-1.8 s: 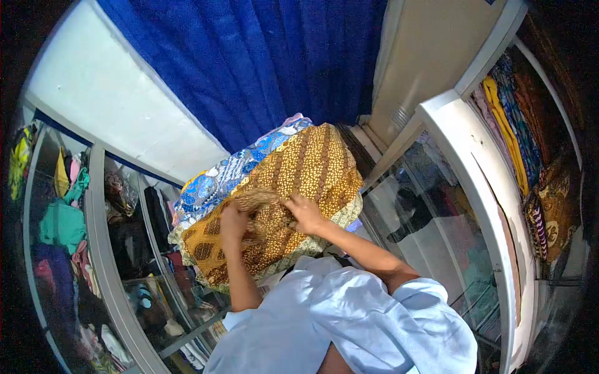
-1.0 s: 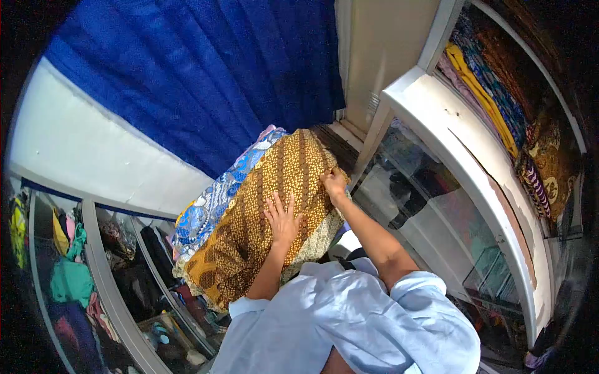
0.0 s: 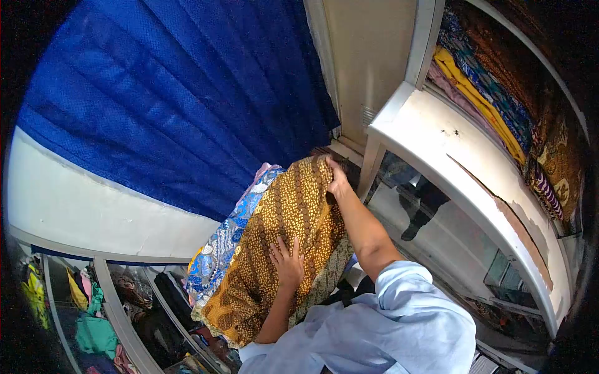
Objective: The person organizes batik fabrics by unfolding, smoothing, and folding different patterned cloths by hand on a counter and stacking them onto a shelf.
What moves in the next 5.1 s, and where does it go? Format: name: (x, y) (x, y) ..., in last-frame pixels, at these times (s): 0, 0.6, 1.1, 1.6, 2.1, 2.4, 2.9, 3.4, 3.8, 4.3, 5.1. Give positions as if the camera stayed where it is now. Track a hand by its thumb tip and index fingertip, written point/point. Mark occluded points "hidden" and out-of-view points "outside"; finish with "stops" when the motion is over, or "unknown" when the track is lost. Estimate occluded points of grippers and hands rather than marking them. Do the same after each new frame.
brown and gold striped batik cloth: (279, 234) (281, 235) (283, 233) (266, 243) (270, 245) (267, 255) (258, 282) (255, 279) (273, 232) (277, 219) (445, 148)
right hand: (325, 161)/(320, 162) (299, 154)/(293, 152) (283, 154)/(318, 135) (256, 146)/(254, 125) (290, 100)/(294, 92) (298, 146)/(299, 131) (231, 314)/(215, 286) (260, 218)/(276, 208) (277, 167)/(280, 155) (223, 180)/(232, 165) (506, 170)/(516, 161)

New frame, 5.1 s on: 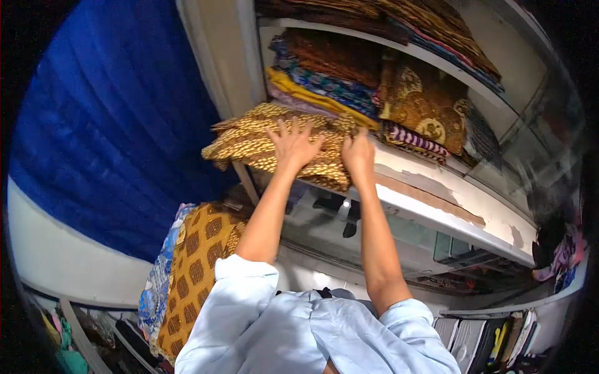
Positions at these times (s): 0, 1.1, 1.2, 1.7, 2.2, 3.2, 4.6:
brown and gold striped batik cloth: (285, 145) (309, 145) (306, 145) (311, 146) (315, 146) (344, 137) (405, 187)
left hand: (322, 136)/(308, 121) (309, 135)/(300, 120) (292, 131)/(281, 116) (244, 117)/(232, 111) (265, 96)/(269, 103) (321, 96)/(332, 92) (447, 199)/(449, 179)
right hand: (349, 139)/(362, 129) (341, 148)/(358, 135) (344, 148)/(360, 136) (273, 158)/(297, 122) (253, 126)/(269, 106) (393, 101)/(398, 106) (471, 198)/(478, 190)

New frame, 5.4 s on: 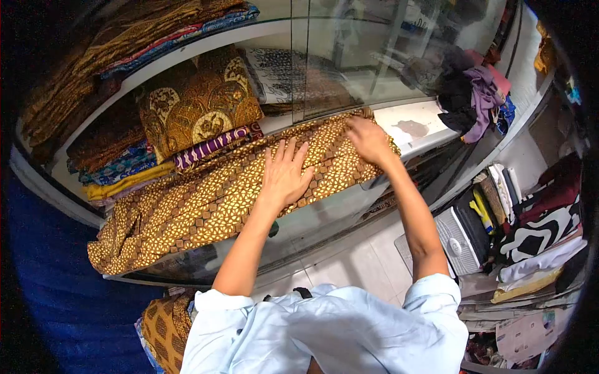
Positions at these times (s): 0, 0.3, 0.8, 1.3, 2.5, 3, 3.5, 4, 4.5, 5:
brown and gold striped batik cloth: (245, 187) (246, 189) (245, 192) (231, 195) (183, 214) (171, 220) (175, 220) (194, 211) (203, 208) (225, 200)
left hand: (311, 167)/(303, 142) (315, 168)/(304, 141) (312, 168)/(306, 142) (310, 168)/(288, 145) (111, 253)/(96, 230) (75, 251)/(77, 247) (115, 233)/(113, 222) (114, 245)/(111, 235) (148, 229)/(141, 208) (237, 199)/(226, 172)
right hand: (347, 133)/(347, 118) (354, 120)/(368, 111) (321, 133)/(324, 115) (311, 153)/(313, 132) (220, 193)/(229, 166) (163, 229)/(168, 198) (161, 228)/(159, 202) (167, 234)/(172, 221) (243, 181)/(258, 154) (325, 141)/(338, 128)

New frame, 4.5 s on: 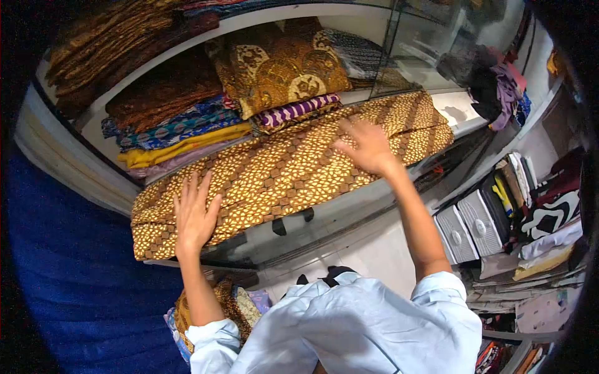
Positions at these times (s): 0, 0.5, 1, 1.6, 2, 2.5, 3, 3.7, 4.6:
brown and gold striped batik cloth: (292, 170) (305, 166) (289, 174) (285, 168) (261, 180) (262, 178) (256, 180) (249, 187) (247, 188)
left hand: (219, 196)/(208, 173) (332, 160)/(317, 135) (378, 149)/(360, 124) (377, 151)/(362, 124) (376, 155)/(360, 134) (374, 153)/(359, 137) (307, 143)/(289, 124) (284, 166)/(255, 144) (262, 184)/(252, 160)
right hand: (336, 144)/(344, 121) (395, 117)/(402, 107) (424, 111)/(436, 109) (309, 67)/(301, 72) (263, 150)/(263, 128) (258, 164)/(256, 141) (325, 149)/(325, 121) (355, 130)/(372, 116) (265, 183)/(262, 151)

